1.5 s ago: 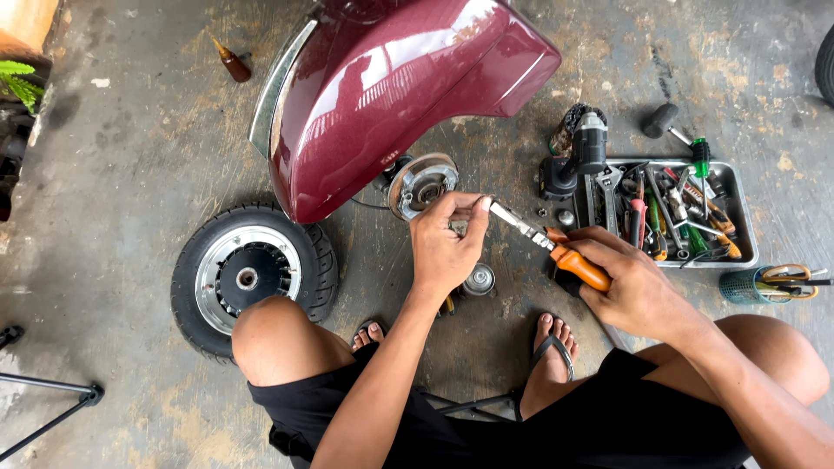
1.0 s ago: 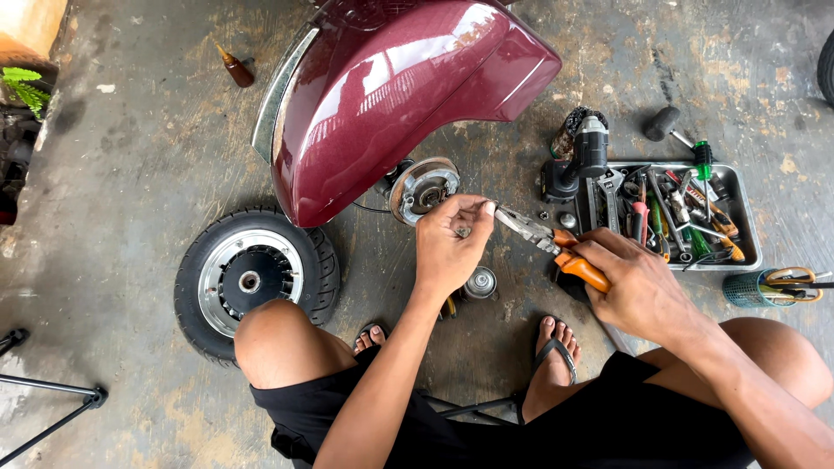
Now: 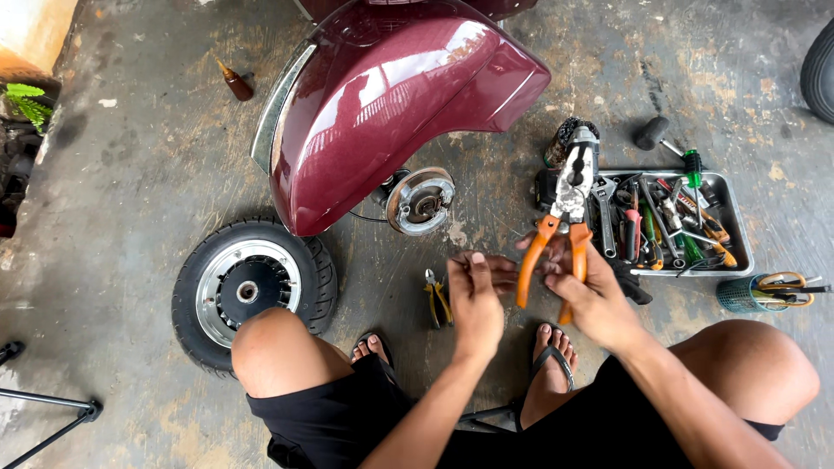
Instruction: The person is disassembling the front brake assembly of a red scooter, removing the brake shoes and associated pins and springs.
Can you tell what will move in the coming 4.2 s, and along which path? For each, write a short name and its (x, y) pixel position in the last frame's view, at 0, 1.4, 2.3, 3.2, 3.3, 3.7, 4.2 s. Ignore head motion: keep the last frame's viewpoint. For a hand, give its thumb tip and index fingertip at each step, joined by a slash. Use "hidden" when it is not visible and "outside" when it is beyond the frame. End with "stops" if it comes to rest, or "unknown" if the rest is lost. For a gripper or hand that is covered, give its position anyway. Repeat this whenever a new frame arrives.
orange-handled pliers: (564, 221) (561, 248) (540, 278) (540, 285) (541, 284) (533, 291) (522, 293)
small metal retaining pin: hidden (470, 229) (487, 245) (486, 255) (488, 255) (492, 252) (479, 255)
left hand: (476, 258)/(489, 258) (466, 233)/(463, 232) (474, 245)/(481, 245) (473, 254)/(478, 255) (476, 250)/(483, 251) (482, 257)/(484, 250) (470, 259)/(473, 259)
right hand: (544, 279)/(539, 262) (549, 280)/(551, 281) (548, 306)/(554, 302) (545, 310)/(561, 309) (549, 310)/(561, 309) (535, 322)/(536, 320) (524, 319)/(535, 310)

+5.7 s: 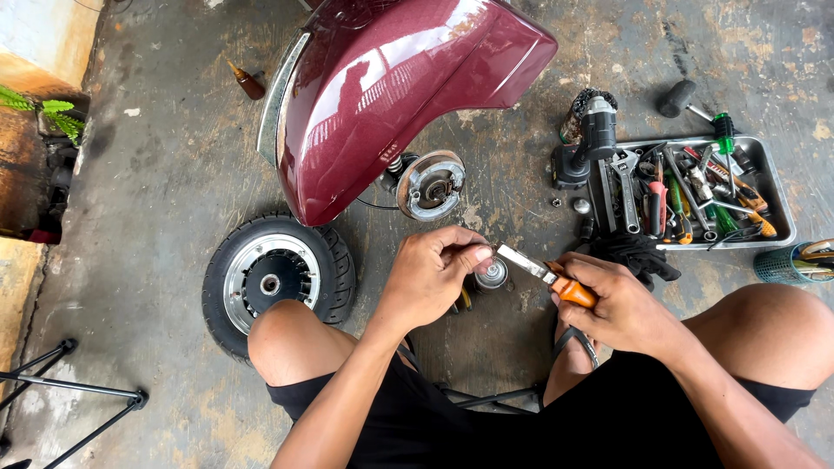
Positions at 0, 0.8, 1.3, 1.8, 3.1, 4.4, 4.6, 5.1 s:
orange-handled pliers: (550, 276) (555, 267) (561, 256) (586, 250) (550, 204) (539, 229) (539, 230) (519, 250)
small metal retaining pin: (496, 249) (501, 234) hidden hidden (522, 235) (515, 214) (524, 205) (545, 209)
left hand: (486, 250)/(490, 250) (496, 244)/(496, 242) (495, 249)/(497, 249) (499, 256)/(506, 253) (517, 243)/(517, 237) (513, 206)/(512, 208) (522, 203)/(521, 204) (543, 210)/(543, 211)
right hand: (558, 302)/(572, 300) (558, 294)/(567, 287) (558, 281)/(569, 274) (553, 275)/(577, 280) (531, 236)/(545, 235) (528, 242)/(548, 236) (527, 237)/(544, 226) (539, 242)/(552, 231)

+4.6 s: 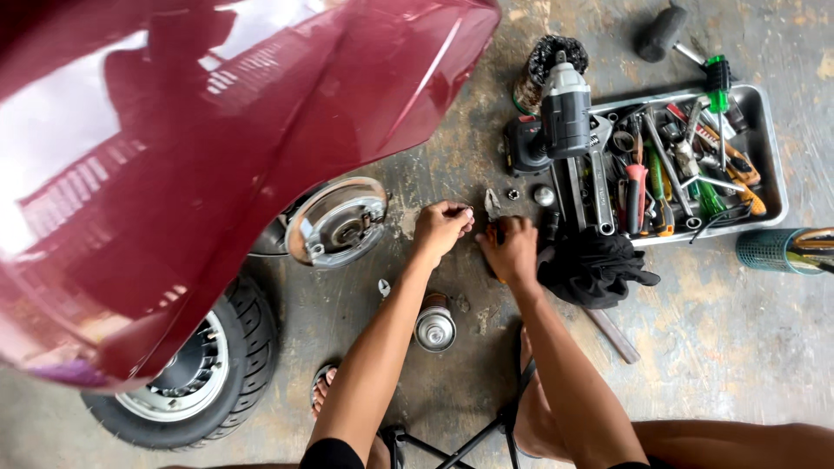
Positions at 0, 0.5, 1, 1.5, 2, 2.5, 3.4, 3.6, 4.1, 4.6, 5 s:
orange-handled pliers: (495, 227) (473, 252) (473, 252) (473, 252) (473, 252) (473, 252) (473, 252) (473, 252) (471, 241) (456, 229) (421, 235)
small metal retaining pin: (473, 212) (500, 209) (536, 223) (530, 215) hidden hidden hidden hidden hidden hidden hidden
black rag: (594, 268) (594, 268) (630, 285) (631, 281) (610, 295) stops
left hand: (471, 212)/(469, 209) (498, 211)/(498, 210) (531, 225)/(534, 224) (529, 216)/(526, 211) (482, 226)/(486, 222) (318, 259)/(292, 257) (314, 250)/(304, 260) (318, 248)/(302, 260) (312, 265)/(290, 267) (325, 223)/(312, 207) (331, 223)/(319, 200)
right hand: (482, 239)/(501, 223) (496, 246)/(511, 232) (595, 283)/(607, 278) (584, 248)/(592, 240) (529, 225)/(528, 217) (434, 212)/(426, 209) (435, 229)/(433, 219) (445, 239)/(444, 230) (457, 272)/(481, 237) (464, 260)/(472, 249) (438, 267)/(426, 240)

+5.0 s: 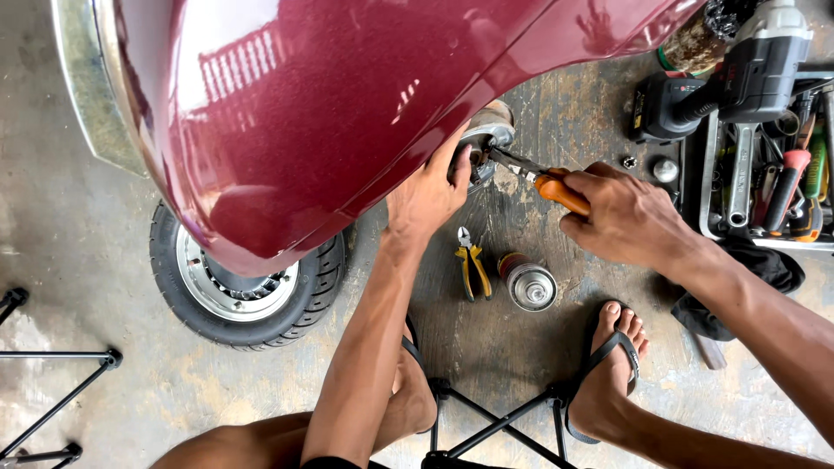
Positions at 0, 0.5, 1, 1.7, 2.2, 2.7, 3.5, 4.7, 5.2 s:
orange-handled pliers: (546, 182) (539, 175) (536, 175) (530, 199) (532, 173) (530, 173) (539, 191) (540, 201) (562, 206)
left hand: (466, 147)/(465, 117) (461, 149)/(461, 126) (458, 144)/(456, 127) (470, 133)/(453, 114) (474, 131)/(452, 109) (468, 136)/(452, 118) (470, 125)/(447, 107) (467, 194)/(440, 200) (467, 185)/(437, 190)
right hand: (571, 220)/(559, 188) (555, 214)/(557, 186) (553, 214)/(551, 189) (543, 232)/(543, 206) (550, 215)/(548, 191) (554, 214)/(562, 201) (546, 224)/(554, 207) (572, 235)/(565, 210) (578, 242)/(582, 211)

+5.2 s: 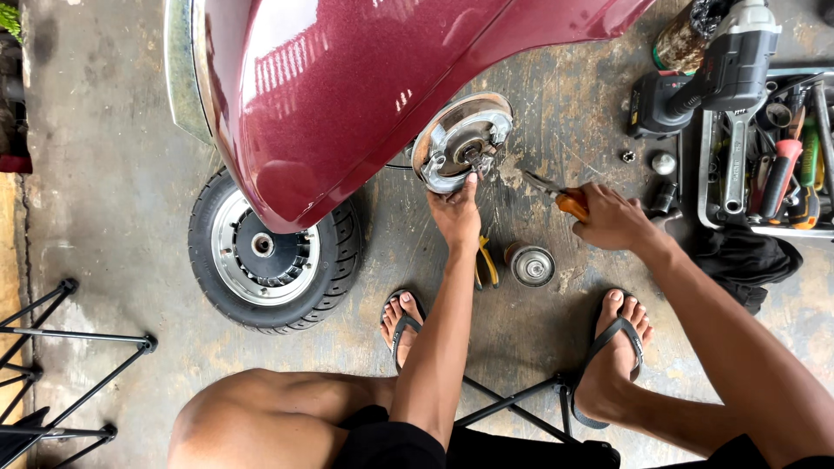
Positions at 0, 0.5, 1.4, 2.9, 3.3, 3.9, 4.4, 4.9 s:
orange-handled pliers: (563, 197) (583, 211) stops
curved metal brake shoe: (456, 182) (452, 182) (456, 180) (487, 209) (493, 209) (487, 228) stops
small brake return spring: (489, 151) (489, 151) (491, 156) (500, 173) (514, 182) (524, 196) (538, 195) (538, 195)
left hand: (473, 175)/(446, 182) (464, 176)/(446, 179) (462, 178)/(448, 185) (462, 186)/(453, 191) (468, 192)/(459, 197) (462, 205)/(450, 206) (465, 203)/(453, 202) (449, 168)/(428, 160)
right hand: (578, 229)/(582, 202) (515, 206)/(529, 192) (491, 167)/(493, 158) (501, 175)/(502, 177) (514, 169)/(515, 169) (526, 197)/(527, 194) (537, 160)/(533, 155) (499, 139)/(506, 123)

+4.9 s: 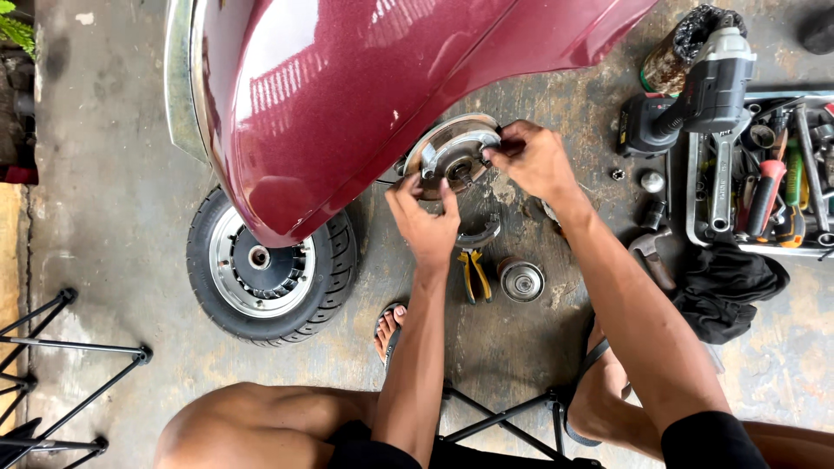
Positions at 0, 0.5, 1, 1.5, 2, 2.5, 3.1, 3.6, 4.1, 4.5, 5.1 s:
curved metal brake shoe: (477, 238) (477, 238) (477, 238) (477, 238) (490, 228) (490, 227) (545, 177) (545, 180) (530, 182) stops
curved metal brake shoe: (459, 138) (461, 141) (458, 134) (466, 140) (554, 136) (555, 150) (560, 131) (549, 133) stops
left hand: (441, 185)/(420, 177) (438, 175)/(423, 175) (436, 178)/(421, 172) (441, 185)/(431, 184) (479, 224)/(471, 213) (495, 241)/(495, 212) (530, 200)/(549, 187) (535, 186)/(549, 181) (522, 203)/(526, 196) (501, 220)/(503, 214) (456, 292)/(463, 254)
right hand: (489, 158)/(496, 142) (483, 160)/(499, 147) (486, 154)/(501, 140) (493, 159)/(509, 142) (564, 167)/(586, 155) (565, 183)/(581, 188) (568, 163)/(576, 172) (556, 165)/(580, 174) (566, 165)/(586, 168) (573, 175)/(579, 182) (520, 251)/(508, 222)

